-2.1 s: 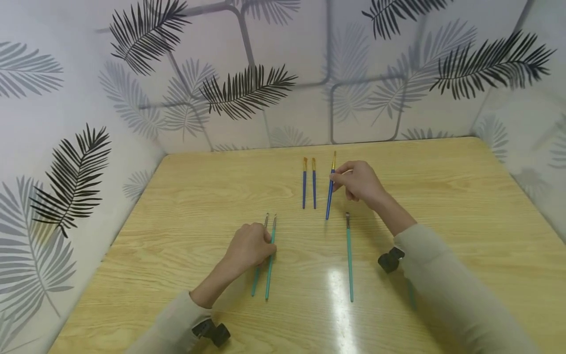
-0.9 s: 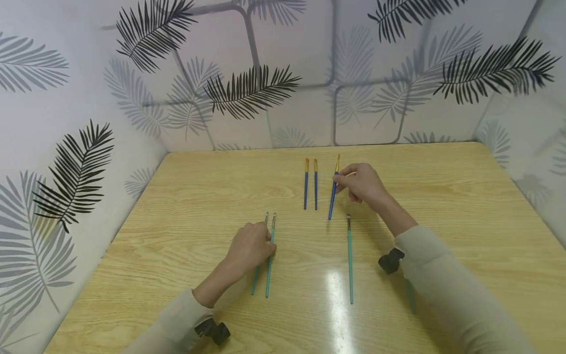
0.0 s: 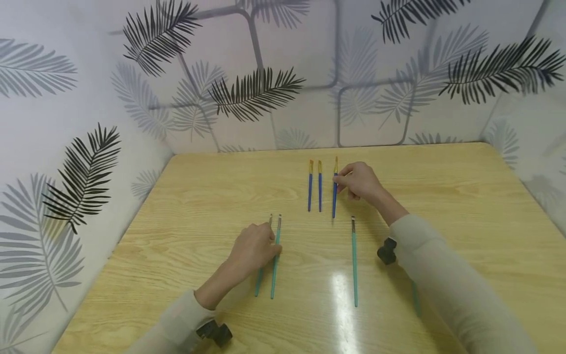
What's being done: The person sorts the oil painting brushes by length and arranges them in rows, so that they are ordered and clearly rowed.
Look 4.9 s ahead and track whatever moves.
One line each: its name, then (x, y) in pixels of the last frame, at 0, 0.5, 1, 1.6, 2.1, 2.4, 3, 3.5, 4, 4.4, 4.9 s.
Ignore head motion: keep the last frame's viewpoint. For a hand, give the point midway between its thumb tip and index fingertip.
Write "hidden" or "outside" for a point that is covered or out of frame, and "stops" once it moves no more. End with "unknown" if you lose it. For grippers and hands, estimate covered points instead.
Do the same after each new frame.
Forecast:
left hand: (279, 240) (280, 242) (291, 244) (298, 249) (301, 249) (305, 250) (309, 248) (317, 243) (327, 238) (333, 235) (335, 233)
right hand: (332, 179) (330, 179) (328, 179) (332, 183) (332, 183) (330, 182) (331, 185) (335, 180) (339, 188) (346, 193) (351, 202)

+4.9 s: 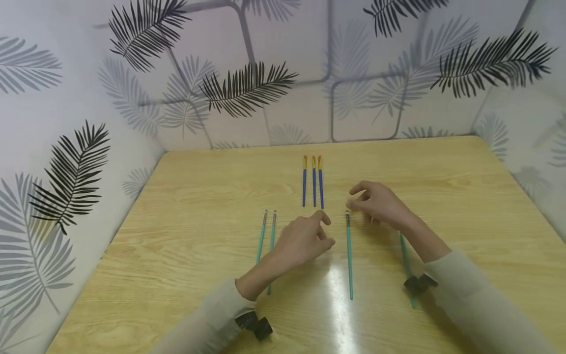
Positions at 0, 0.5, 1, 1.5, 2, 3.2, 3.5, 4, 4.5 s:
left hand: (329, 229) (335, 228) (341, 230) (344, 232) (346, 232) (342, 237) stops
right hand: (345, 197) (350, 203) (361, 209) (376, 213) (390, 221) (394, 240) (396, 247) (400, 246) (403, 247)

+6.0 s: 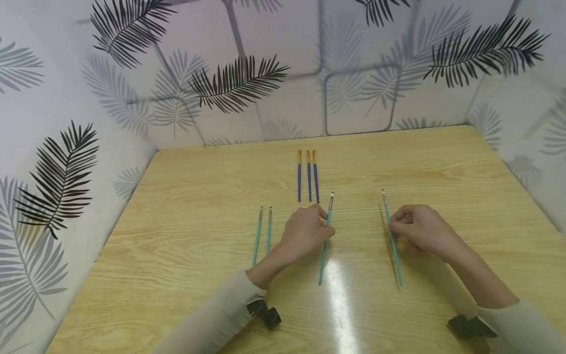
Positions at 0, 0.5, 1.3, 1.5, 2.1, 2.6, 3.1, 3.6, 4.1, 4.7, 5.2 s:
long teal paintbrush: (326, 238) (316, 241) (299, 244) (295, 245) (278, 247) stops
long teal paintbrush: (392, 237) (388, 239) (373, 243) (369, 244) (351, 248) (333, 249) (314, 250) (310, 249) (303, 248) (299, 246) (294, 247)
left hand: (326, 221) (316, 223) (299, 227) (295, 227) (279, 229) (277, 231) (278, 233) stops
right hand: (381, 221) (379, 224) (364, 227) (361, 228) (346, 231) (328, 231) (311, 235) (308, 234) (302, 234) (299, 235) (293, 235)

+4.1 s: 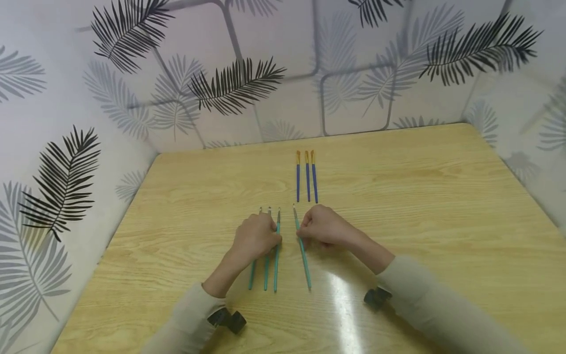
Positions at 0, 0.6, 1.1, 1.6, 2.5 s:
long teal paintbrush: (302, 247) (298, 246) (293, 246) stops

